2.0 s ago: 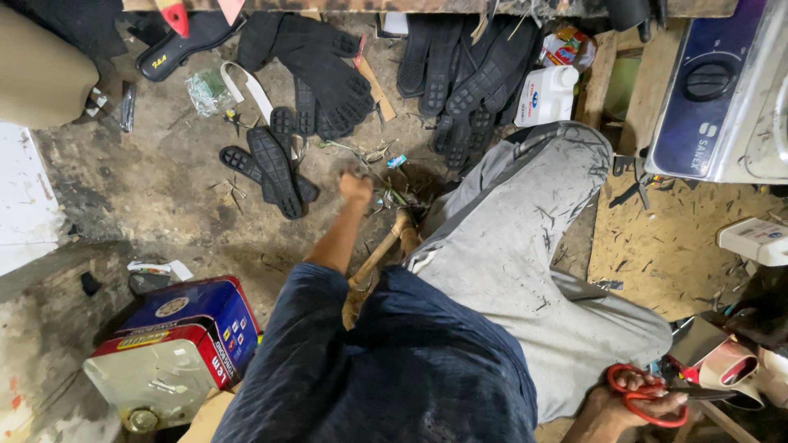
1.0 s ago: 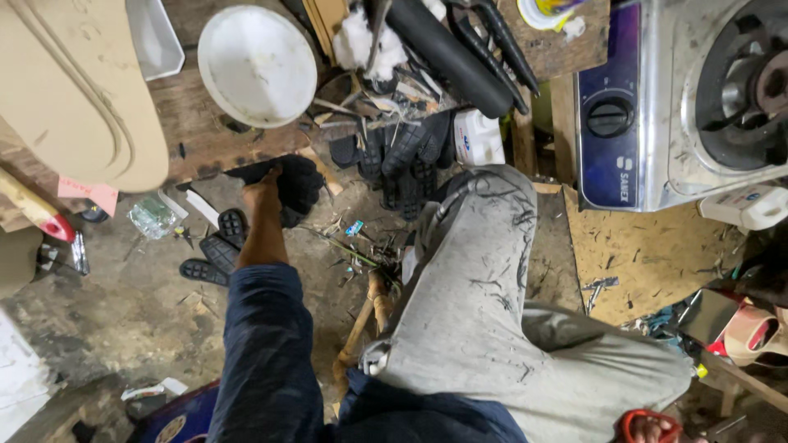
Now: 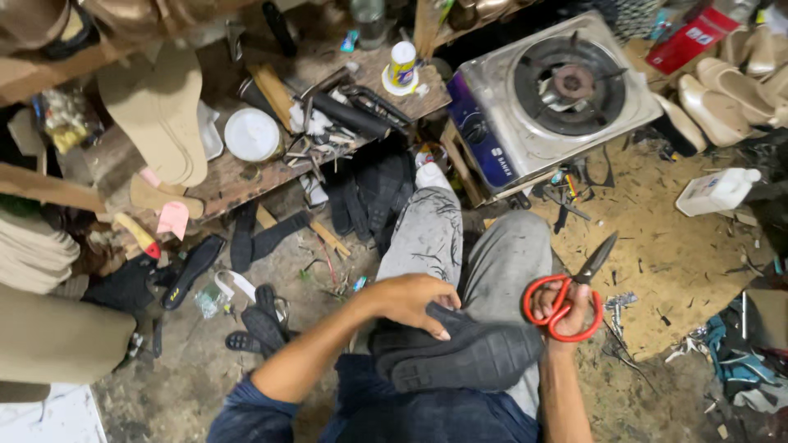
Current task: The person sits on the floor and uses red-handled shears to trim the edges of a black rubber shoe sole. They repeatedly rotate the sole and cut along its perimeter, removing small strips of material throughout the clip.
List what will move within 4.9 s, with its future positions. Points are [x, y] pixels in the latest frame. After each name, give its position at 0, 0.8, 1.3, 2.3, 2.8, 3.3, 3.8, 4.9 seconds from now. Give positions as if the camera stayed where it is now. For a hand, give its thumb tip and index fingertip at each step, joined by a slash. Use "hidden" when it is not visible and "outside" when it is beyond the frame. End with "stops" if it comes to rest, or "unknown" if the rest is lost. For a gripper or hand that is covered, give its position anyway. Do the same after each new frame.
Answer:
red-handled shears: [574, 290] [576, 296] [577, 293] [573, 286] [578, 288] [588, 298] [542, 323] [534, 308]
black rubber shoe sole: [465, 359] [469, 345] [469, 345] [484, 343] [490, 348] [484, 293] [485, 235] [492, 227]
stack of black rubber soles: [443, 347] [469, 344] [469, 338] [462, 324] [462, 325] [500, 353] stops
left hand: [442, 343]/[455, 307] [460, 302]/[462, 288] [460, 294]/[462, 285] [465, 372]/[483, 316] [479, 376]/[485, 347] [481, 309]/[480, 281] [486, 257]/[462, 204] [496, 225]/[488, 184]
right hand: [589, 289]/[552, 289] [585, 290]/[556, 291] [585, 288]/[557, 289] [581, 278]/[554, 283] [591, 276]/[562, 283] [567, 296]/[559, 304] [501, 334]/[514, 322] [510, 327]/[541, 300]

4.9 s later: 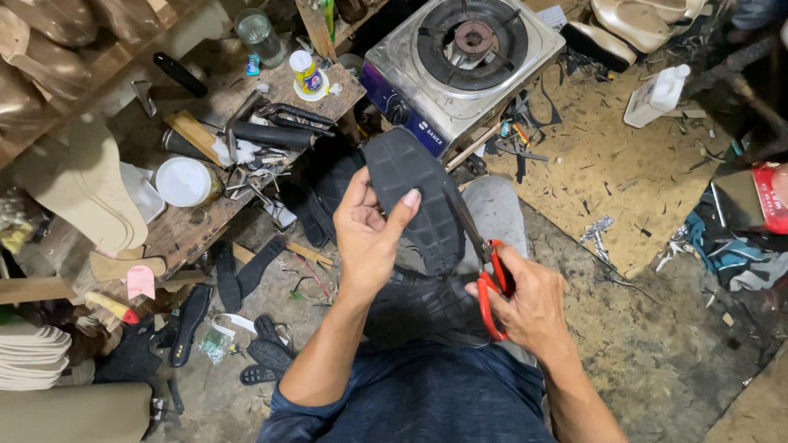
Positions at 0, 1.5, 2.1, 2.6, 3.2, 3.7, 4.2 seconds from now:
red-handled shears: [485, 261] [486, 263] [489, 263] [498, 264] [499, 262] [507, 262] [510, 264]
black rubber shoe sole: [416, 199] [425, 223] [425, 230] [416, 230] [416, 231] [407, 235] [408, 242]
left hand: [415, 196]/[397, 161] [426, 221]/[415, 178] [427, 230]/[420, 185] [420, 232]/[415, 182] [420, 236]/[420, 189] [406, 241]/[421, 195] [406, 248]/[428, 202]
right hand: [466, 285]/[491, 251] [469, 282]/[498, 265] [471, 281]/[498, 266] [478, 279]/[509, 270] [478, 287]/[508, 264] [493, 290]/[524, 265] [498, 294]/[527, 265]

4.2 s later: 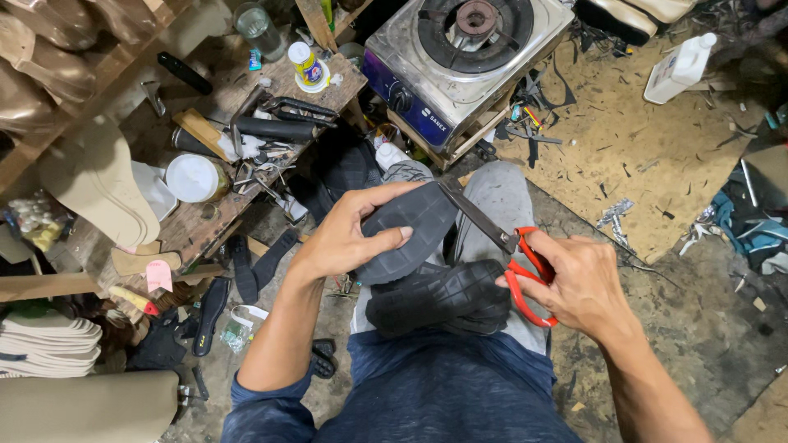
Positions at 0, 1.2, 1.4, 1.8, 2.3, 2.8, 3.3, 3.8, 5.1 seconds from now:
red-handled shears: [513, 250] [532, 235] [510, 245] [490, 249] [492, 246] [492, 247] [492, 248] [492, 248] [500, 262]
black rubber shoe sole: [406, 230] [368, 105] [346, 157] [342, 167] [362, 171] [370, 172] [383, 179] [389, 185] [379, 176]
left hand: [404, 236]/[425, 189] [339, 157]/[312, 132] [392, 180]/[357, 136] [397, 185]/[332, 132] [408, 196]/[354, 128] [410, 200]/[366, 130] [418, 210]/[381, 137] [421, 215]/[384, 144] [406, 202]/[386, 169]
right hand: [502, 281]/[532, 251] [516, 254]/[523, 249] [496, 264]/[504, 256] [471, 273]/[502, 245] [474, 274]/[505, 240] [476, 275]/[508, 249] [476, 277]/[510, 253] [477, 275]/[506, 250] [478, 267]/[502, 256]

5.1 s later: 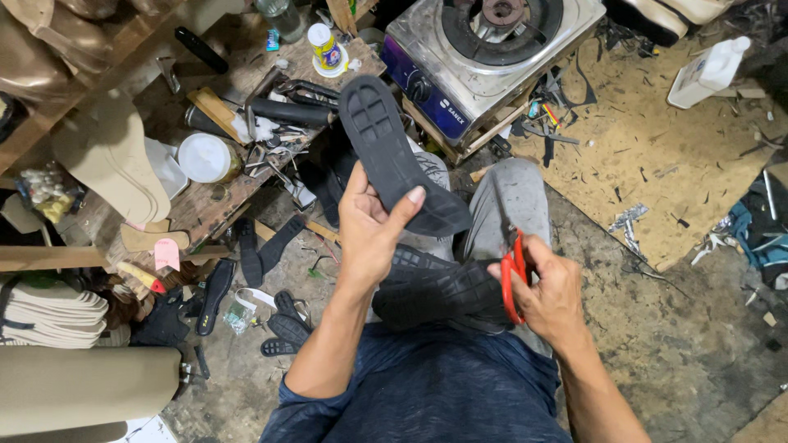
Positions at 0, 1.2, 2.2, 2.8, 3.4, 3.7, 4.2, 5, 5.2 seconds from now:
red-handled shears: [513, 261] [478, 249] [506, 259] [514, 267] [513, 268] [509, 243] [549, 245] [573, 251] [572, 255]
black rubber shoe sole: [396, 166] [436, 214] [403, 225] [401, 235] [399, 243] [469, 230] [495, 263] [521, 267] [520, 271]
small yellow-labelled bottle with white cap: [325, 48] [325, 48] [325, 48] [325, 48] [325, 48] [325, 48] [322, 41] [261, 44] [244, 37]
left hand: [422, 195]/[404, 159] [428, 196]/[431, 182] [415, 222]/[425, 198] [415, 235]/[431, 207] [417, 237]/[433, 214] [476, 199]/[483, 193] [349, 35]/[290, 0] [267, 23]/[241, 8] [252, 10]/outside
right hand: [490, 265]/[515, 255] [459, 268]/[494, 243] [495, 286]/[522, 262] [505, 297]/[533, 271] [504, 292]/[527, 276] [479, 257]/[493, 244] [516, 256]/[523, 251] [540, 259]/[547, 255] [541, 264]/[548, 260]

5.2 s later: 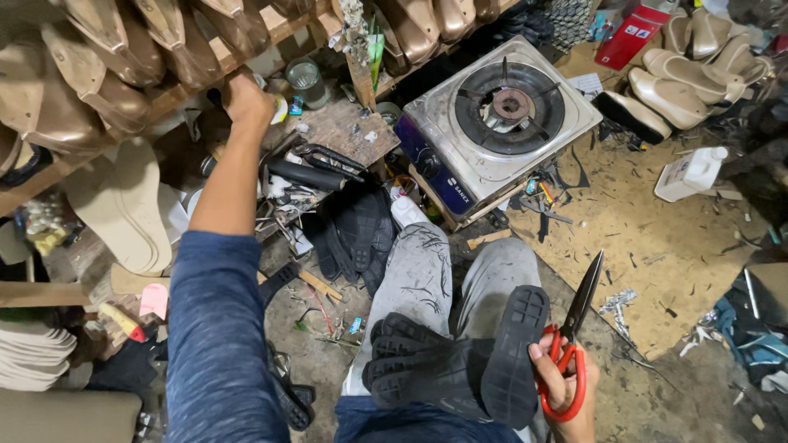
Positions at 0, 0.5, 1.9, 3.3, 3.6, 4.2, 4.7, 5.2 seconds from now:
red-handled shears: [568, 345] [571, 348] [622, 334] [528, 342] [536, 353] [541, 366] [568, 334] [514, 329]
black rubber shoe sole: [515, 354] [517, 357] [446, 252] [439, 319] [429, 327] [405, 333] [429, 182] [407, 255]
small yellow-labelled bottle with white cap: [271, 103] [287, 104] [296, 137] stops
left hand: [283, 80]/[251, 66] [292, 76]/[263, 57] [395, 244]/[400, 231] [451, 307]/[462, 289] [446, 316]/[456, 304] [434, 322]/[445, 315] [364, 228]/[351, 195] [442, 278]/[421, 239]
right hand: [537, 350]/[543, 347] [540, 353]/[547, 348] [577, 331]/[580, 332] [510, 371]/[550, 345] [524, 386]/[557, 354] [531, 396]/[557, 374] [549, 351]/[552, 337] [491, 343]/[494, 330]

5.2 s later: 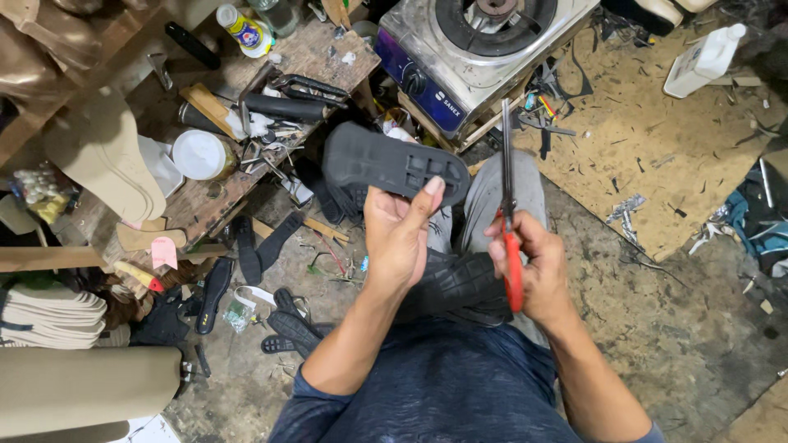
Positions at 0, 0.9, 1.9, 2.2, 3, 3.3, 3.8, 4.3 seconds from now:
red-handled shears: [510, 228] [484, 246] [490, 242] [494, 248] [495, 259] [498, 265] [488, 241] [480, 243]
black rubber shoe sole: [394, 165] [368, 162] [383, 150] [395, 157] [381, 152] stops
left hand: [431, 183]/[407, 148] [415, 181]/[374, 133] [431, 212]/[412, 156] [426, 210]/[415, 154] [402, 168]/[398, 142] [396, 168]/[390, 141] [431, 200]/[401, 145] [419, 194]/[396, 156]
right hand: [488, 244]/[491, 232] [469, 269]/[501, 247] [478, 268]/[507, 242] [485, 269]/[501, 264] [482, 281]/[508, 260] [489, 287]/[509, 272] [475, 268]/[507, 240] [470, 269]/[500, 241]

